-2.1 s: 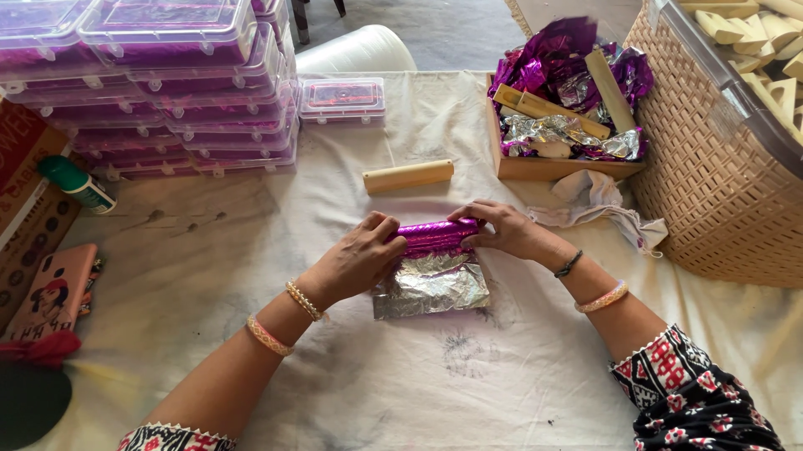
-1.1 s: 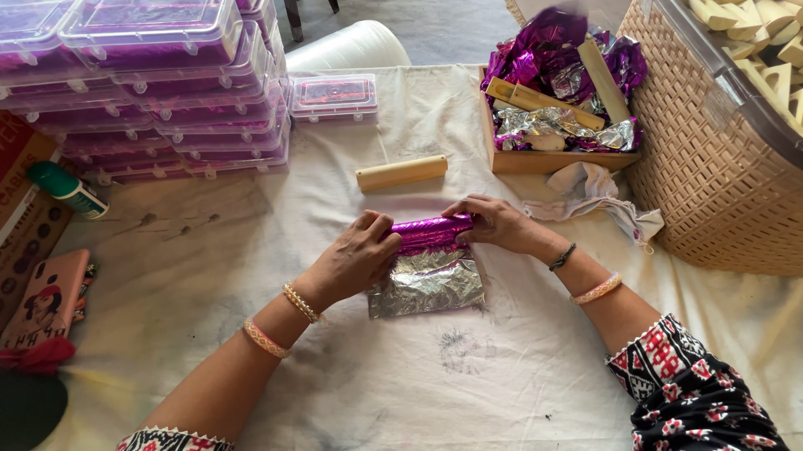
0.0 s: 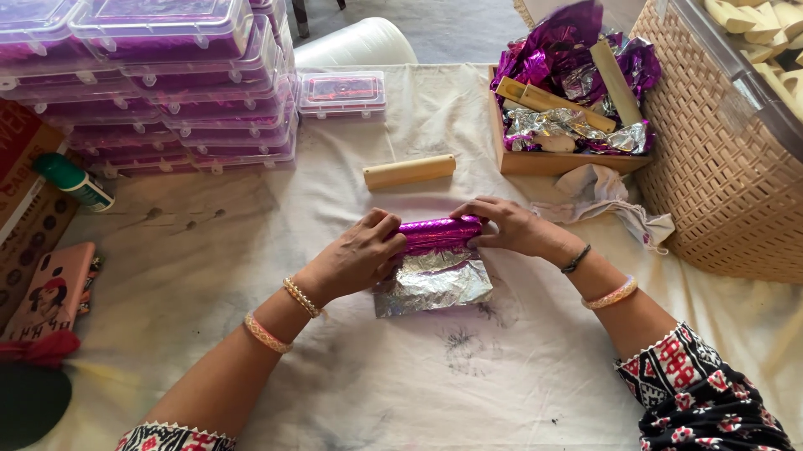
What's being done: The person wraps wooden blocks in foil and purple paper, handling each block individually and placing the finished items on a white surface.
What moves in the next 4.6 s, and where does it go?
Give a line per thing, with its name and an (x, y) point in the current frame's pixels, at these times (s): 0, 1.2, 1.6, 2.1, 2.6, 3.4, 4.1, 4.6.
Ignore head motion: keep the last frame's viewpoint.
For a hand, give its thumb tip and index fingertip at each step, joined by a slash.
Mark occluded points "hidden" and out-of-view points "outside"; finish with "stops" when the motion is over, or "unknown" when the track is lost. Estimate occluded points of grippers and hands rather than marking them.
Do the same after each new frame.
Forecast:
wooden block in purple foil: (437, 236) (432, 235) (431, 234) (429, 241) (421, 233) (420, 230) (425, 234) (425, 235)
left hand: (396, 264)/(400, 244) (392, 256)/(399, 232) (394, 258)/(398, 234) (389, 251)/(398, 228) (391, 252)/(393, 224) (385, 246)/(395, 220) stops

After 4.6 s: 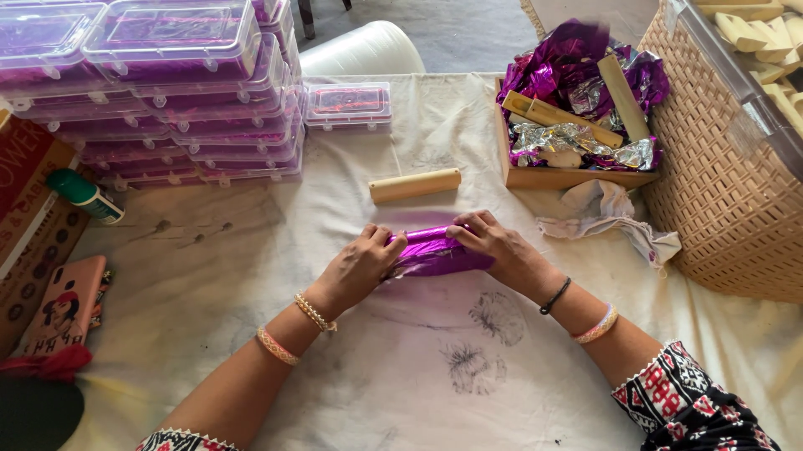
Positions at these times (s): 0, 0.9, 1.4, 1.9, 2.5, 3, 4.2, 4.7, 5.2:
left hand: (390, 260)/(398, 236) (393, 261)/(400, 239) (384, 262)/(402, 236) (389, 263)/(402, 237) (383, 261)/(403, 238) (385, 266)/(404, 241) (389, 275)/(403, 246) stops
right hand: (470, 256)/(448, 230) (471, 254)/(449, 229) (481, 248)/(445, 233) (475, 254)/(447, 234) (473, 261)/(450, 240) stops

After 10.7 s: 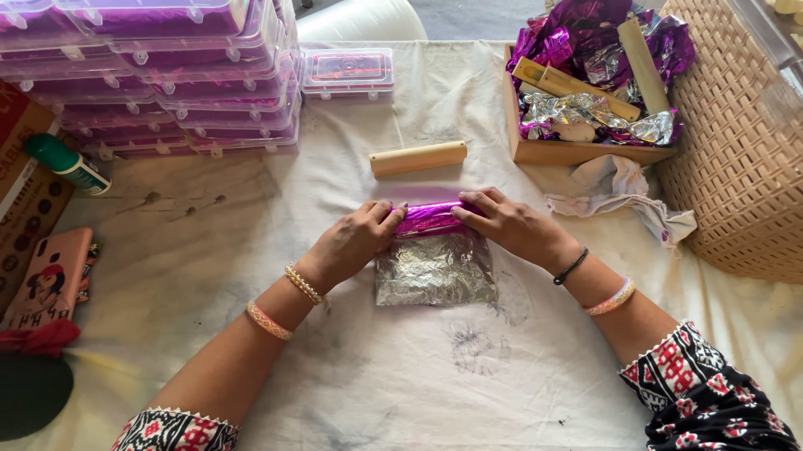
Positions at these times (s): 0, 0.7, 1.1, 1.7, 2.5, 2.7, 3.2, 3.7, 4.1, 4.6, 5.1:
left hand: (391, 237)/(400, 206) (391, 240)/(403, 212) (392, 243)/(406, 217) (404, 262)/(403, 238) (418, 205)/(417, 199) (415, 196)/(417, 188) (404, 215)/(411, 190) (404, 204)/(399, 180) (394, 202)/(389, 182) (402, 227)/(394, 222) (415, 218)/(394, 216)
right hand: (477, 226)/(453, 206) (483, 223)/(453, 207) (473, 232)/(462, 216) (474, 235)/(462, 225) (466, 252)/(458, 220) (463, 242)/(460, 214) (475, 216)/(468, 202) (472, 208)/(476, 192) (474, 210)/(482, 191) (472, 212)/(479, 194) (472, 213)/(477, 198)

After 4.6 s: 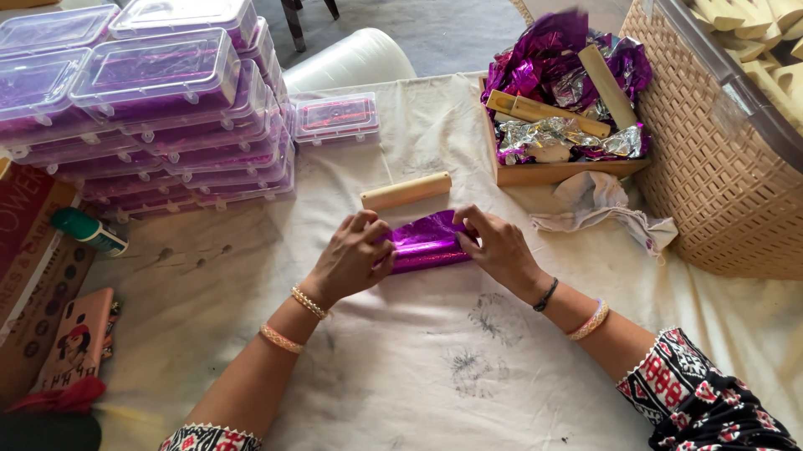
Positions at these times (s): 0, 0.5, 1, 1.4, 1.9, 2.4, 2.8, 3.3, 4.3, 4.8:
wooden block in purple foil: (423, 244) (425, 251) (421, 240) (435, 250) (434, 258) (379, 222) (353, 226) (352, 228) (336, 238) (336, 238)
left hand: (395, 255)/(387, 252) (404, 247)/(383, 248) (419, 266)/(427, 246) (422, 268)/(422, 242) (425, 277)/(430, 246) (369, 243)/(369, 216) (342, 240)/(342, 217) (340, 240)/(341, 218) (387, 225)/(372, 204) (523, 90)/(538, 66)
right hand: (458, 235)/(462, 218) (457, 236)/(460, 222) (456, 235)/(458, 224) (476, 230)/(464, 230) (447, 279)/(441, 245) (465, 236)/(466, 222) (466, 233)/(468, 221) (465, 238)/(467, 224) (460, 241)/(460, 232) (455, 242)/(454, 228)

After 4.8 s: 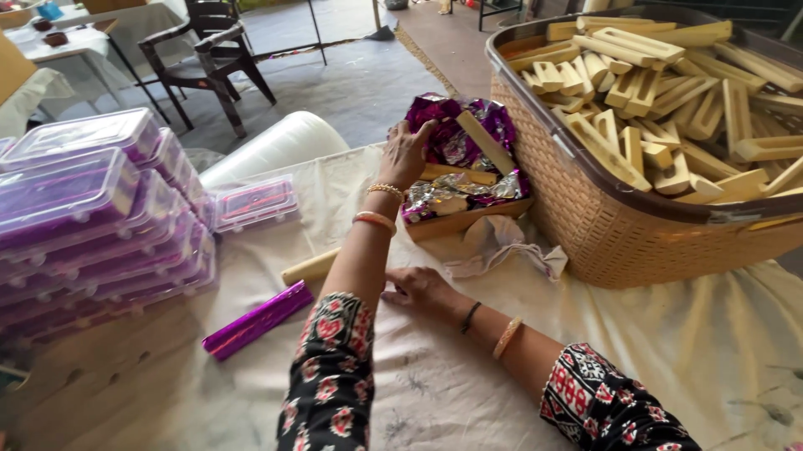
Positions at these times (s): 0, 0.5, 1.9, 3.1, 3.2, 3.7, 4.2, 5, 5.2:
purple and silver foil sheet: hidden (418, 132) (397, 248) (377, 286) (382, 284) (402, 348) (400, 343) (380, 348) (387, 344)
left hand: (425, 147)/(433, 126) (397, 137)/(404, 138) (354, 261)/(354, 259) (333, 304)/(335, 263) (336, 304)/(334, 264) (394, 353)/(402, 328) (406, 358)/(372, 316) (409, 424)/(365, 395) outside
right hand: (385, 296)/(383, 282) (383, 299)/(384, 288) (421, 238)/(392, 243) (407, 261)/(409, 243) (413, 258)/(414, 241) (396, 285)/(390, 263) (411, 295)/(411, 284) (380, 319)/(361, 292) (382, 325)/(358, 294)

